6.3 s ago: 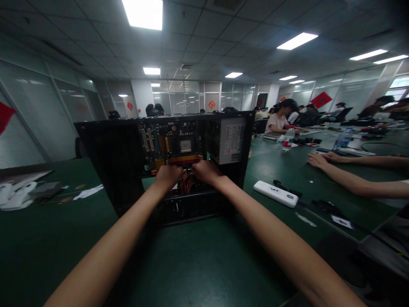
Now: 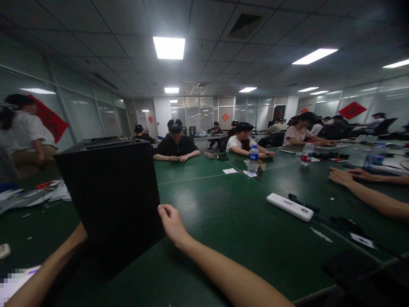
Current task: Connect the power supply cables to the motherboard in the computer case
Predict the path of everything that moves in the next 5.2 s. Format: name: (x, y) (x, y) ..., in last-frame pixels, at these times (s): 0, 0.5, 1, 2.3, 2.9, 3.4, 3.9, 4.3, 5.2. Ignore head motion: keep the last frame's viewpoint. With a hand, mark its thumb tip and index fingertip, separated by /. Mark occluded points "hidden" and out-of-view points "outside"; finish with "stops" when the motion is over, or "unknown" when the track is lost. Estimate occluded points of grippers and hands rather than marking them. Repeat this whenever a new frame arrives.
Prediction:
black computer case: (114, 200) (113, 200) (147, 191) (186, 177) stops
right hand: (159, 206)/(156, 208) (159, 206)/(157, 209) (185, 196)/(182, 204) (212, 201)/(215, 199) (210, 197)/(217, 198) (191, 191)/(193, 182) (197, 195)/(192, 192) (193, 175)/(187, 173) (190, 177)/(186, 180)

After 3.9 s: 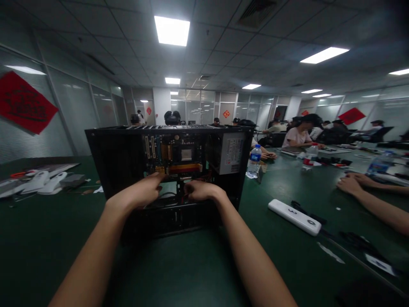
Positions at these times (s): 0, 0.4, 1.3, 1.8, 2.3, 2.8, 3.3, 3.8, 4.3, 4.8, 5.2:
multicolored power cable bundle: (181, 189) (181, 190) (183, 191) (183, 194) (183, 193) (183, 192) (194, 188) (189, 187) (188, 182) (190, 182) (187, 186)
left hand: (164, 190)/(171, 181) (165, 195)/(176, 186) (184, 186)/(188, 180) (184, 178)/(187, 178) (185, 182)/(188, 177) (185, 179)/(187, 172) (173, 206)/(181, 199) (185, 184)/(188, 172) (184, 174)/(181, 167) (182, 175)/(187, 166) (182, 176)/(187, 172)
right hand: (190, 199)/(185, 195) (186, 176)/(179, 173) (182, 179)/(178, 182) (182, 179)/(176, 176) (183, 179)/(177, 176) (182, 178)/(176, 173) (191, 174)/(185, 168) (187, 168)/(181, 161) (189, 159)/(180, 155) (192, 170)/(184, 159) (194, 178)/(190, 176)

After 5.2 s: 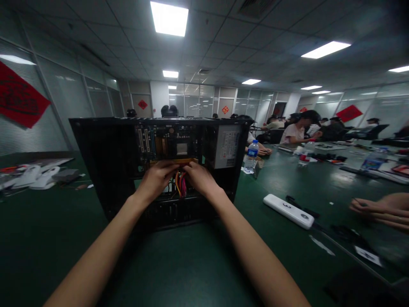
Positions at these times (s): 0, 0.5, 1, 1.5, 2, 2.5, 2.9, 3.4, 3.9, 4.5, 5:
left hand: (175, 171)/(180, 167) (179, 175)/(181, 175) (177, 177)/(180, 177) (176, 177)/(176, 175) (176, 176)/(178, 176) (176, 174)/(177, 176) (175, 175)/(176, 176) (174, 176)/(174, 177) (174, 176)/(174, 176) (173, 177)/(172, 177) (177, 175)/(176, 177)
right hand: (188, 173)/(184, 171) (193, 178)/(190, 176) (192, 180)/(190, 177) (191, 181)/(189, 178) (190, 181)/(189, 179) (189, 182)/(188, 179) (189, 182)/(186, 179) (187, 179)/(183, 176) (181, 177)/(180, 175) stops

